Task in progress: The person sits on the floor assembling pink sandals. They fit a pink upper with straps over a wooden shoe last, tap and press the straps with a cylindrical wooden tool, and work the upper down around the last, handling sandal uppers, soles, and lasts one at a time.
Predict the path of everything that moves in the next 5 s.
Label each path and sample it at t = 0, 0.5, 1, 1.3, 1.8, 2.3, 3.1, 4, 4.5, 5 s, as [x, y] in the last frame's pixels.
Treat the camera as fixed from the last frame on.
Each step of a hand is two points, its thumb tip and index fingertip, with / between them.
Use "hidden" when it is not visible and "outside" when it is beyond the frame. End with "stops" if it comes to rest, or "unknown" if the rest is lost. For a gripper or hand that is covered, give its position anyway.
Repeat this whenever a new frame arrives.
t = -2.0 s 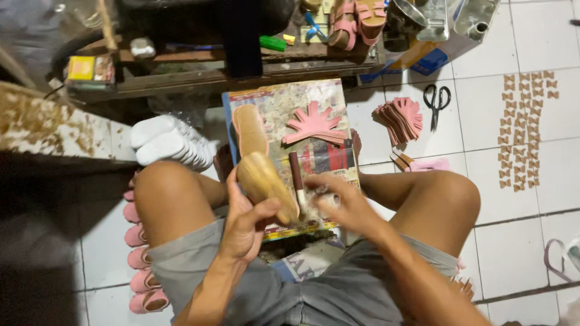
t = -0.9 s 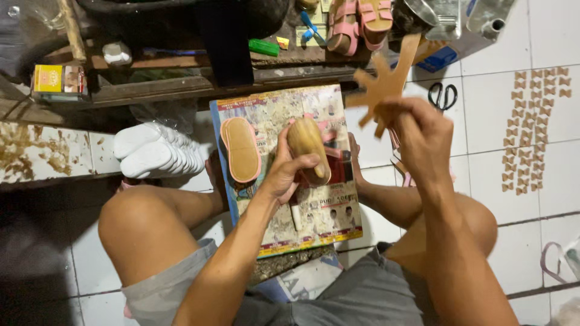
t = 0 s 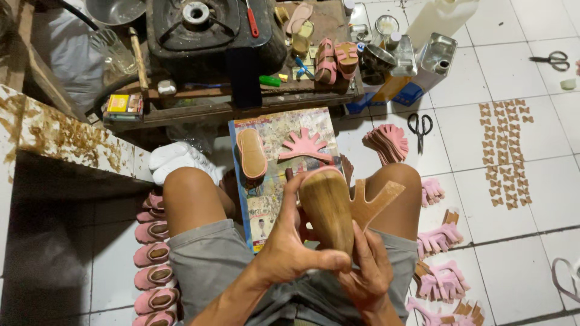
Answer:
wooden shoe last with pink-edged insole: [327, 210] [305, 238] [305, 297] [303, 319] outside outside outside outside outside outside
pink sandal upper with straps: [367, 208] [317, 208] [312, 269] [306, 287] [295, 316] [293, 324] [293, 324] [289, 322] outside outside
left hand: [342, 260]/[313, 173] [319, 262]/[304, 196] outside/[312, 246] outside/[304, 263] outside/[304, 298] outside/[293, 316] outside/[291, 318] outside/[290, 317] outside/[289, 318] outside/[272, 324]
right hand: [336, 247]/[357, 225] [340, 235]/[340, 219] [321, 284]/[326, 233] [314, 302]/[310, 276] outside/[297, 308] outside/[302, 320] outside/[287, 314] outside/[283, 310] outside/[294, 318] outside

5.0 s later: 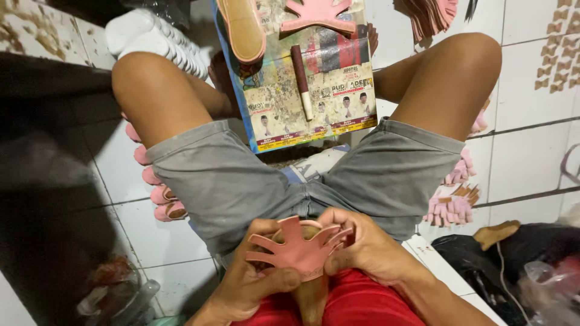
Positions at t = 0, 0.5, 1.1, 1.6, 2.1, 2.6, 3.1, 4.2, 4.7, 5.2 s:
wooden shoe last with pink-edged insole: [308, 279] [297, 286] [290, 296] [309, 281] [342, 285] [341, 257] [314, 231] [347, 270] [353, 288] [314, 285]
pink sandal upper with straps: [302, 255] [281, 258] [278, 283] [308, 251] [357, 258] [358, 213] [315, 194] [363, 237] [365, 283] [318, 253]
left hand: [294, 278]/[286, 228] [272, 278]/[272, 224] [267, 299]/[267, 243] [297, 276]/[296, 227] [332, 272]/[322, 238] [308, 216]/[314, 225] [280, 199]/[295, 186] [321, 230]/[325, 237] [338, 279]/[388, 183] [316, 256]/[311, 221]
right hand: [324, 267]/[312, 236] [319, 250]/[312, 251] [307, 270]/[289, 237] [344, 257]/[319, 184] [367, 277]/[339, 235] [368, 226]/[350, 188] [322, 214]/[309, 172] [380, 247]/[350, 210] [384, 288]/[350, 219] [335, 256]/[317, 198]

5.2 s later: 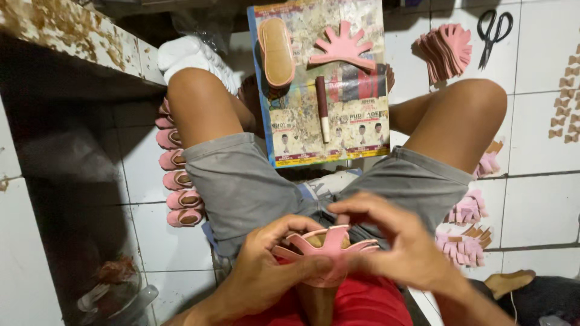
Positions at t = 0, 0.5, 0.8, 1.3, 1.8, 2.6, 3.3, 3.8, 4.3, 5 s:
wooden shoe last with pink-edged insole: [319, 292] [320, 298] [318, 299] [317, 297] [319, 299] [308, 311] [310, 294] [306, 291] [306, 294] [314, 287]
pink sandal upper with straps: [326, 260] [335, 272] [331, 273] [331, 272] [336, 279] [328, 303] [312, 270] [300, 270] [306, 272] [332, 295]
left hand: [324, 264]/[321, 231] [329, 280]/[325, 246] [324, 277]/[324, 240] [322, 279]/[326, 242] [326, 297]/[329, 267] [305, 319]/[315, 301] [299, 276]/[305, 240] [288, 273]/[300, 245] [300, 277]/[306, 246] [323, 302]/[329, 278]
right hand: [341, 263]/[330, 208] [332, 229]/[346, 235] [333, 227]/[338, 237] [341, 240]/[339, 229] [363, 269]/[348, 251] [353, 318]/[340, 298] [350, 254]/[335, 226] [324, 245]/[319, 246] [340, 244]/[304, 210] [344, 277]/[317, 230]

